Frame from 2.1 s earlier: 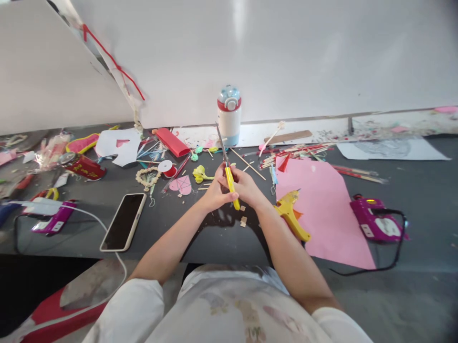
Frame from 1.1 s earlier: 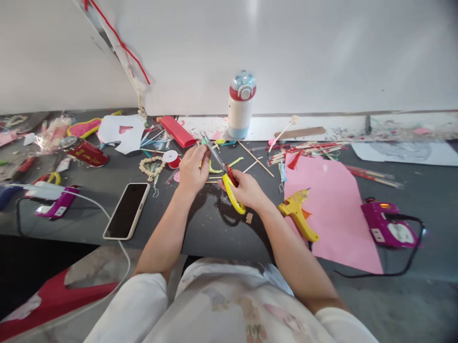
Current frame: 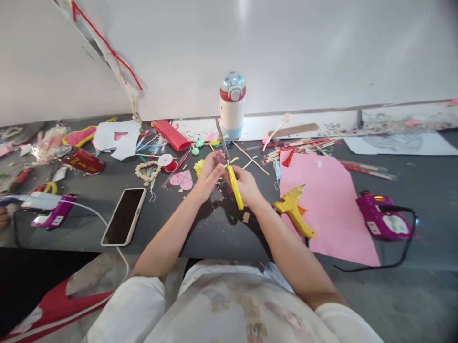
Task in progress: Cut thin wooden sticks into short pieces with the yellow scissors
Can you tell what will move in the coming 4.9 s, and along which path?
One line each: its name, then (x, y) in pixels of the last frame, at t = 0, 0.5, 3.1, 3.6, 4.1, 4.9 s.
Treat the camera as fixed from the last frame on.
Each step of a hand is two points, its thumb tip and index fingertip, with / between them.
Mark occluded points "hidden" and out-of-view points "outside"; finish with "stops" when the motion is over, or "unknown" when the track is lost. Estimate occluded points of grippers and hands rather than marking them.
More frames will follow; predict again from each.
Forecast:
yellow-handled scissors: (228, 163) (233, 163) hidden hidden (238, 158) (231, 165)
short thin wooden stick: (232, 161) (236, 160) hidden (234, 188) (224, 165) (235, 162)
left hand: (221, 167)/(222, 153) (247, 193)/(240, 159) (244, 201)/(245, 192) (235, 190)/(233, 189) (225, 163)/(227, 161) (246, 191)/(235, 159)

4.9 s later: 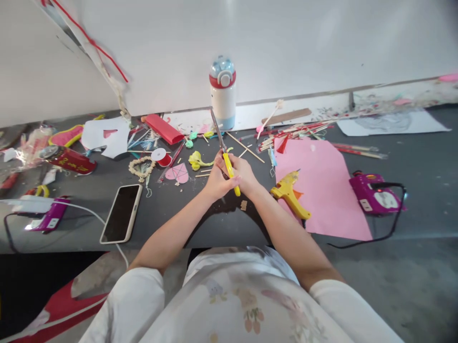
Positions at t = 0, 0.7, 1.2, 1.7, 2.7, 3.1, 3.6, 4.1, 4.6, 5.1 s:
yellow-handled scissors: (225, 153) (215, 162) (225, 161) (225, 161) (228, 150) (227, 152) (221, 156) (216, 162) (215, 163) (226, 153)
short thin wooden stick: (228, 151) (196, 149) (202, 148) (200, 148) (230, 151) (230, 151) (214, 146) (199, 142) (199, 144) (229, 150)
left hand: (241, 178)/(229, 148) (198, 146)/(197, 145) (204, 147)/(203, 151) (205, 147)/(204, 150) (246, 183)/(232, 147) (242, 186)/(227, 146) (211, 152)/(204, 136) (199, 148)/(198, 154) (198, 148)/(198, 156) (226, 170)/(223, 142)
right hand: (218, 160)/(221, 168) (209, 171)/(221, 175) (221, 171)/(233, 174) (220, 170)/(232, 173) (218, 157)/(222, 166) (217, 159)/(219, 166) (215, 167)/(224, 169) (213, 173)/(223, 173) (211, 172)/(222, 174) (215, 160)/(219, 165)

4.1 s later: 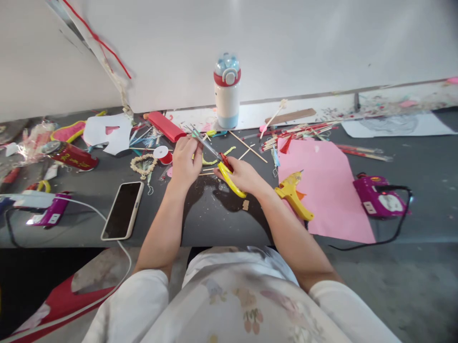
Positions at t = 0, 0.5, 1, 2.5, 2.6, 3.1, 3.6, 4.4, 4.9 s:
yellow-handled scissors: (219, 161) (218, 162) (229, 152) (226, 148) (226, 148) (215, 160) (216, 162) (237, 146) (233, 150)
short thin wooden stick: (203, 140) (203, 142) (233, 148) (230, 148) (224, 146) (195, 141) (195, 142) hidden hidden
left hand: (202, 146)/(201, 152) (201, 146)/(201, 154) (229, 169)/(227, 141) (230, 179)/(225, 137) (217, 161)/(211, 130) (197, 145)/(198, 150) (195, 147)/(198, 155) (245, 185)/(238, 146) (248, 188)/(236, 155)
right hand: (216, 171)/(226, 172) (214, 171)/(225, 173) (219, 159)/(222, 164) (219, 163)/(223, 164) (220, 164)/(224, 165) (217, 174)/(224, 172) (214, 174)/(225, 171) (226, 153)/(229, 161) (223, 157)/(226, 166)

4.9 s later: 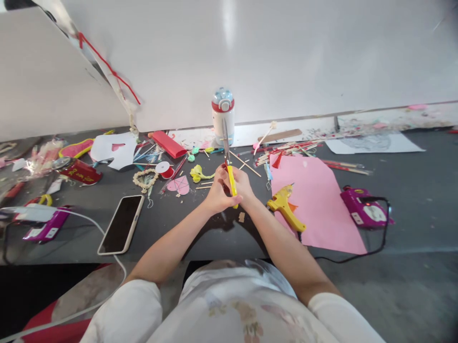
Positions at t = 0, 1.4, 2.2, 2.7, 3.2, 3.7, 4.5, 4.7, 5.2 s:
yellow-handled scissors: (229, 165) (216, 174) (216, 173) (229, 164) (227, 166) (226, 165) (217, 171) stops
short thin wooden stick: hidden (198, 158) (198, 158) (213, 161) (229, 164) (229, 164) (200, 158) stops
left hand: (242, 199)/(232, 169) (197, 163)/(198, 169) (201, 161)/(203, 161) (242, 193)/(230, 163) (242, 194)/(228, 164) (240, 193)/(229, 166) (202, 161)/(202, 160) stops
right hand: (220, 172)/(223, 180) (211, 185)/(221, 183) (210, 181)/(221, 185) (221, 169)/(221, 176) (217, 173)/(222, 181) (218, 171)/(221, 180) (212, 181)/(222, 181) stops

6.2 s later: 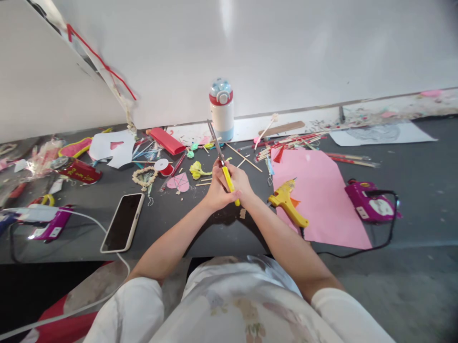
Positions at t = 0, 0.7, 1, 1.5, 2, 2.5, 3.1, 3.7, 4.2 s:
yellow-handled scissors: (223, 165) (225, 163) (220, 164) (216, 170) (216, 171) (215, 171) (215, 171) (225, 164) (224, 164)
short thin wooden stick: (228, 159) (228, 159) (216, 158) (196, 156) (197, 156) (198, 155) (198, 155) (229, 160) (229, 160)
left hand: (241, 194)/(226, 158) (238, 191)/(228, 158) (208, 160)/(205, 148) (197, 158)/(200, 160) (198, 158)/(200, 163) (198, 158)/(200, 162) (197, 159)/(199, 162) (233, 183)/(230, 159) (237, 186)/(230, 167)
right hand: (217, 170)/(219, 174) (218, 168)/(221, 174) (215, 171)/(225, 177) (210, 180)/(221, 178) (210, 179)/(222, 179) (210, 178)/(222, 179) (210, 179)/(221, 176) (218, 168)/(219, 175) (216, 168)/(217, 176)

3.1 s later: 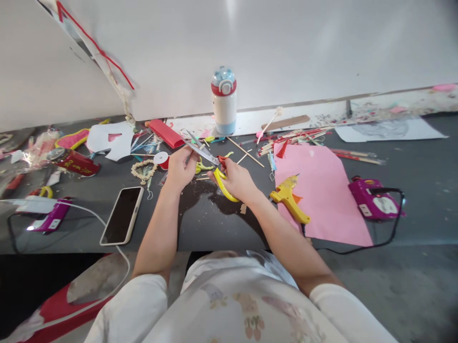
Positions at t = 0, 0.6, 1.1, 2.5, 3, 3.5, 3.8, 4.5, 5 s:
yellow-handled scissors: (215, 165) (226, 158) (225, 158) (216, 164) (216, 165) (219, 160) (224, 158) (224, 151) (223, 152)
short thin wooden stick: (198, 148) (230, 154) (230, 153) (199, 150) (201, 149) (218, 152) (230, 154) hidden hidden
left hand: (197, 152)/(199, 155) (234, 177)/(231, 153) (238, 181)/(231, 161) (198, 152)/(200, 156) (197, 153)/(201, 154) (208, 155)/(209, 144) (239, 182)/(229, 149) (232, 182)/(236, 156) (234, 183)/(231, 153)
right hand: (210, 173)/(222, 171) (219, 162)/(219, 169) (217, 162)/(218, 171) (211, 172)/(222, 170) (211, 173)/(222, 169) (213, 167)/(222, 171) (216, 166)/(217, 167) stops

